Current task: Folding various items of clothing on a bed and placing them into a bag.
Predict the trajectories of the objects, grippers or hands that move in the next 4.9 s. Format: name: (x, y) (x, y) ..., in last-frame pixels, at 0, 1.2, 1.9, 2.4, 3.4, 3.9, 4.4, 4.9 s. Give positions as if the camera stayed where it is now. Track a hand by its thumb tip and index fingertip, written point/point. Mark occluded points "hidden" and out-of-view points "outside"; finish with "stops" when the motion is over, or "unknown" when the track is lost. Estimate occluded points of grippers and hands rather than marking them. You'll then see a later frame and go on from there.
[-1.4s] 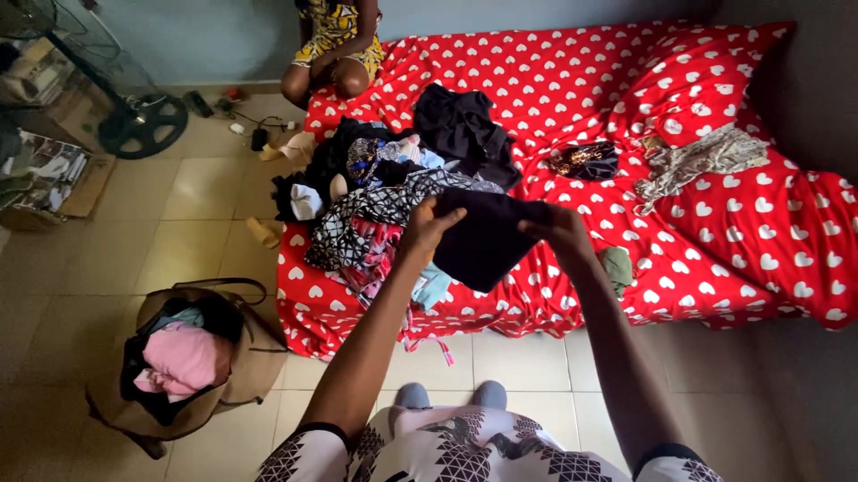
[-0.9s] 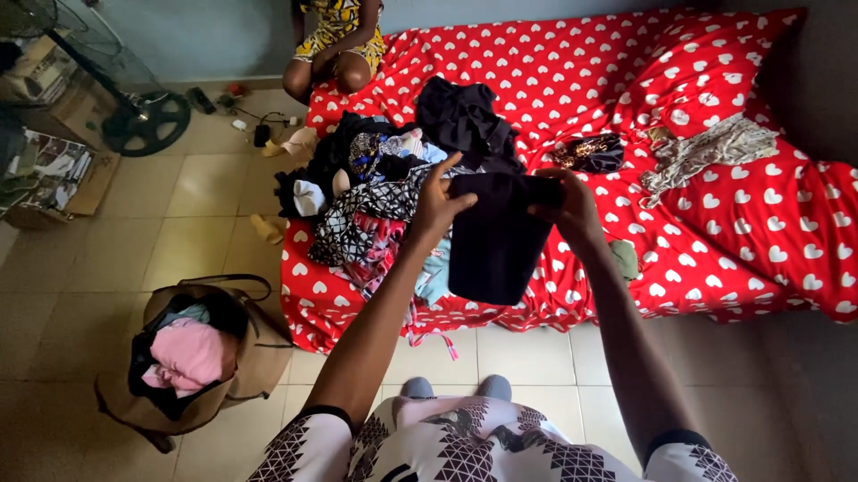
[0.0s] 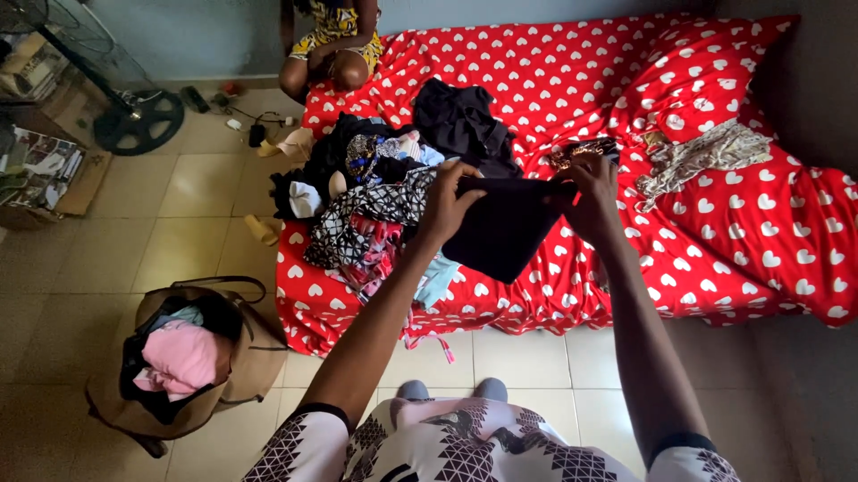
small black garment: (504, 225) (490, 252) (506, 246) (561, 258) (520, 256) (502, 247) (510, 239) (505, 250)
left hand: (483, 192)/(475, 174) (456, 223)/(474, 223) (439, 219)/(508, 220) (492, 255)/(471, 215) (455, 214)/(484, 213) (474, 241)/(497, 233) (497, 223)/(517, 221) (467, 199)/(494, 216)
right hand: (547, 198)/(557, 177) (496, 320)/(486, 301) (528, 219)/(508, 219) (584, 221)/(570, 221) (561, 249)/(566, 208) (552, 246)/(590, 221) (513, 292)/(513, 236) (559, 245)/(551, 223)

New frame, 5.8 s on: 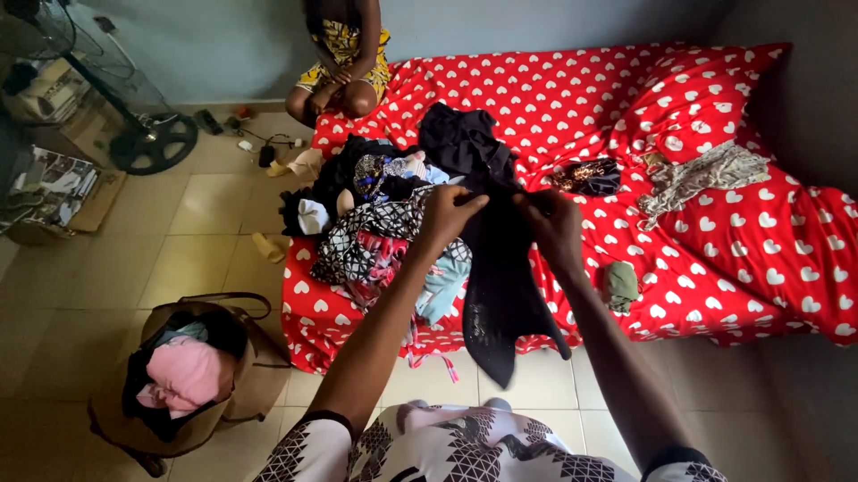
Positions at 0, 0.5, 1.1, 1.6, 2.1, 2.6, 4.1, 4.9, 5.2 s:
small black garment: (500, 268) (494, 249) (511, 255) (513, 233) (495, 261) (505, 246) (520, 284) (519, 283) (506, 294)
left hand: (485, 199)/(467, 204) (514, 208)/(513, 189) (517, 210)/(515, 208) (503, 224)/(500, 190) (490, 234)/(492, 210) (481, 229)/(481, 207) (474, 258)/(482, 239) (497, 256)/(474, 244) (458, 254)/(506, 266)
right hand: (521, 200)/(525, 202) (523, 215)/(525, 196) (525, 220)/(524, 192) (577, 190)/(567, 179) (539, 239)/(541, 215) (546, 251)/(549, 231) (552, 270)/(568, 241) (533, 274)/(532, 266) (526, 275)/(515, 277)

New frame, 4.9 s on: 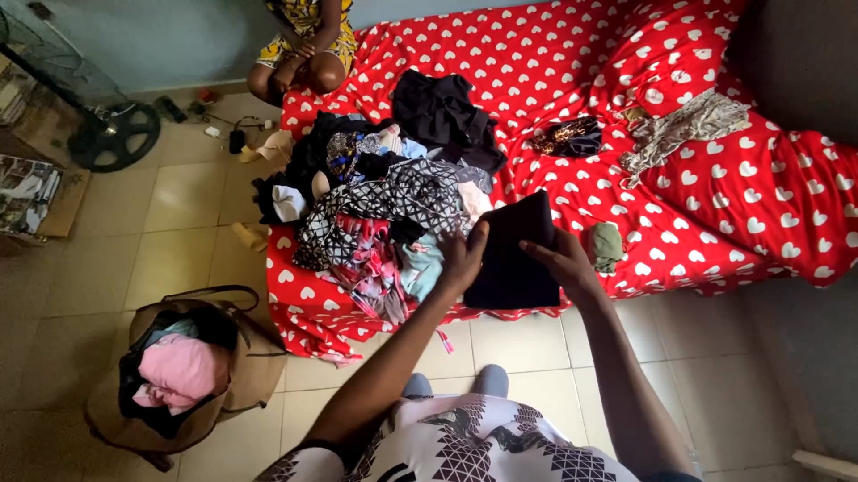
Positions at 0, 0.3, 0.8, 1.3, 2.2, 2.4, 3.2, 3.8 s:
small black garment: (512, 252) (499, 264) (482, 273) (512, 273) (585, 249) (584, 242) (572, 245) (572, 245)
black and white patterned scarf: (379, 204) (379, 204) (379, 204) (379, 204) (379, 204) (379, 204) (379, 204) (272, 140)
left hand: (486, 227)/(463, 216) (446, 229)/(496, 236) (452, 241)/(489, 257) (467, 225)/(521, 237) (584, 239)/(563, 222) (582, 260)/(587, 231) (446, 225)/(443, 203) (372, 226)/(360, 221)
right hand: (524, 243)/(523, 235) (517, 246)/(506, 248) (492, 257)/(519, 222) (492, 264)/(525, 220) (597, 250)/(600, 246) (592, 251)/(611, 240) (479, 222)/(478, 205) (380, 237)/(384, 239)

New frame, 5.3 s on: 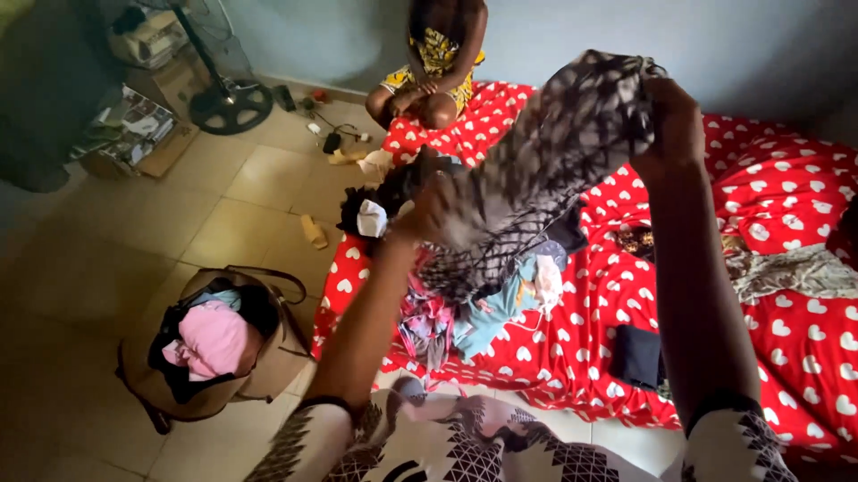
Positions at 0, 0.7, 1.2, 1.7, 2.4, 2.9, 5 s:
black and white patterned scarf: (539, 171) (532, 192) (525, 196) (459, 218) (552, 140) (568, 137) (544, 147)
left hand: (425, 140)/(466, 136) (467, 128)/(489, 120) (416, 121)/(428, 104) (424, 152)/(441, 137) (453, 50)/outside (449, 14)/(441, 11) (370, 4)/outside
right hand: (647, 81)/(632, 76) (630, 172)/(592, 160) (636, 162)/(618, 145) (597, 181)/(542, 184) unknown

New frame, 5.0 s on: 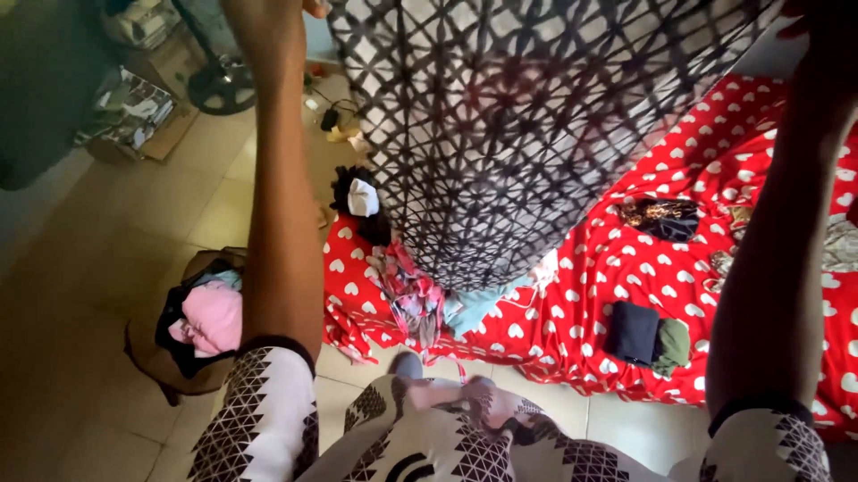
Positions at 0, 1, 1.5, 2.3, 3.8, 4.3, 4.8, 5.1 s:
black and white patterned scarf: (516, 120) (477, 223) (503, 209) (557, 170) (443, 301) (488, 205) (494, 245) (490, 241)
left hand: outside (508, 147)/(504, 129) (541, 126)/(535, 98) (500, 100)/(516, 64) (439, 270)/(453, 271) (474, 201)/(487, 201) (479, 214)/(484, 217) (472, 217)/(483, 222)
right hand: (739, 154)/(731, 151) (525, 150)/(518, 114) (566, 123)/(572, 106) (705, 94)/(727, 89) (513, 322)/(485, 314) (555, 257)/(559, 223) (554, 226)/(540, 233) (554, 211)/(499, 233)

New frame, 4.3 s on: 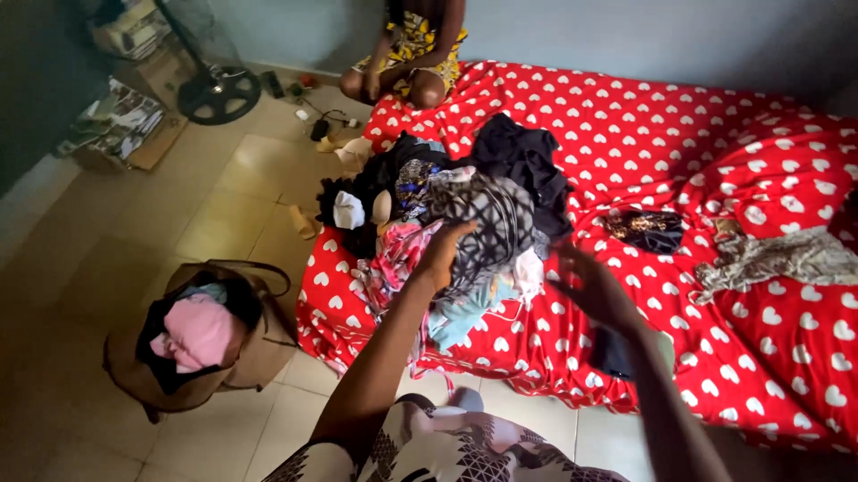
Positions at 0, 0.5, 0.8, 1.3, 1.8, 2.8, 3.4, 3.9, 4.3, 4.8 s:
black and white patterned scarf: (483, 228) (488, 264) (484, 262) (508, 234) (539, 197) (541, 193) (544, 190) (520, 222) (539, 258) (558, 255)
left hand: (469, 224)/(481, 223) (473, 234)/(478, 236) (466, 238)/(478, 242) (469, 228)/(470, 228) (491, 148)/(487, 157) (523, 142)/(527, 114) (528, 128)/(524, 119) (541, 111)/(537, 110) (480, 200)/(519, 222) (501, 221)/(523, 233)
right hand: (548, 284)/(553, 248) (547, 244)/(533, 251) (548, 233)/(493, 254) (559, 207)/(561, 202) (599, 160)/(593, 151) (613, 164)/(617, 139) (619, 171)/(622, 165) (580, 246)/(553, 226) (574, 228)/(557, 217) (587, 244)/(587, 218)

